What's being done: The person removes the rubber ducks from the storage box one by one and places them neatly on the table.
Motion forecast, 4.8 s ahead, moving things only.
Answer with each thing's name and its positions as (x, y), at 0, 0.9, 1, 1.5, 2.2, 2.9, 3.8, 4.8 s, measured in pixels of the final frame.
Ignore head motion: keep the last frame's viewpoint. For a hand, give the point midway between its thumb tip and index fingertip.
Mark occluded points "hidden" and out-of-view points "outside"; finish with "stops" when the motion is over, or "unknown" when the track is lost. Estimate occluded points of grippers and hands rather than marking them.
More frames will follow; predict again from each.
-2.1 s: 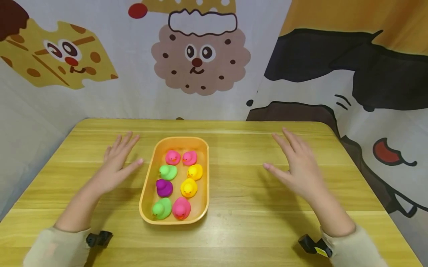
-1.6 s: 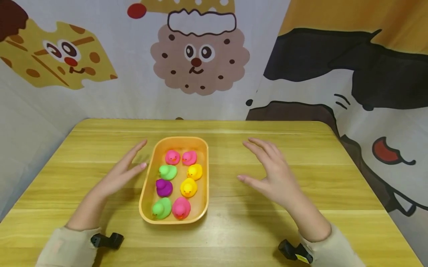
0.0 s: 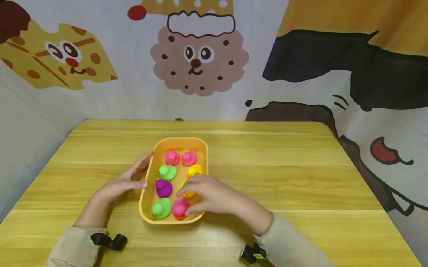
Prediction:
pink rubber duck: (181, 208) (180, 210) (180, 210) (182, 208) (182, 198) (201, 173) (220, 158) (223, 161)
right hand: (181, 207) (179, 213) (179, 213) (180, 212) (183, 199) (202, 175) (223, 159) (225, 162)

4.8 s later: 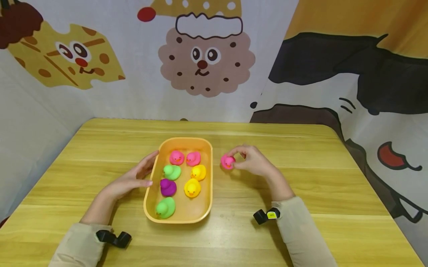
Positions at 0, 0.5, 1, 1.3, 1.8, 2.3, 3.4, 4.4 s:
right hand: (230, 163) (229, 164) (229, 164) (229, 159) (213, 165) (197, 182) (192, 191) (194, 183)

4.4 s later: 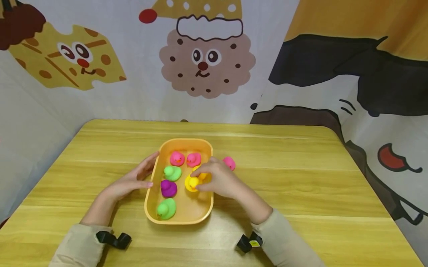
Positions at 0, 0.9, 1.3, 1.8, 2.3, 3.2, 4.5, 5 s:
yellow rubber duck: (193, 182) (212, 167) (228, 159) (239, 159) (244, 162) (243, 165) stops
right hand: (194, 184) (215, 167) (231, 160) (243, 159) (247, 162) (246, 166) (219, 159) (189, 184)

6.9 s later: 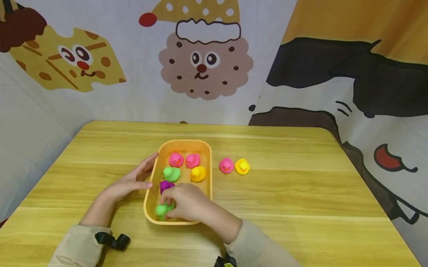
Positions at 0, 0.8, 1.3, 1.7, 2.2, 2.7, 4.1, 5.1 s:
green rubber duck: (165, 210) (163, 209) (164, 208) (167, 204) (179, 195) (200, 184) (247, 163) (258, 164)
right hand: (163, 214) (161, 213) (162, 212) (165, 208) (179, 197) (201, 186) (252, 164) (263, 166)

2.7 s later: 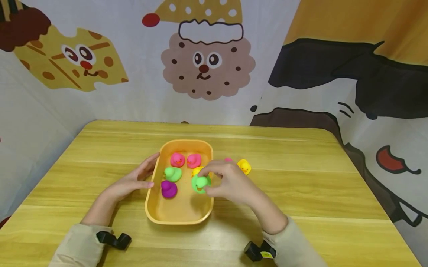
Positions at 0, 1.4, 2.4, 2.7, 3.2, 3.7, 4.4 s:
green rubber duck: (201, 183) (248, 163) (260, 165) (260, 166) stops
right hand: (202, 185) (253, 164) (264, 166) (263, 167) (263, 169) (262, 169) (256, 160)

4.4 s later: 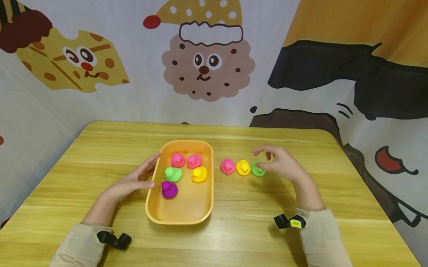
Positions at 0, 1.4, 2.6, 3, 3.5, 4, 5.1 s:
yellow rubber duck: (199, 175) (199, 175) (199, 175) (198, 176) (199, 172) (205, 167) (242, 159)
right hand: (256, 160) (202, 175) (195, 175) (195, 174) (199, 170) (205, 167) (245, 162)

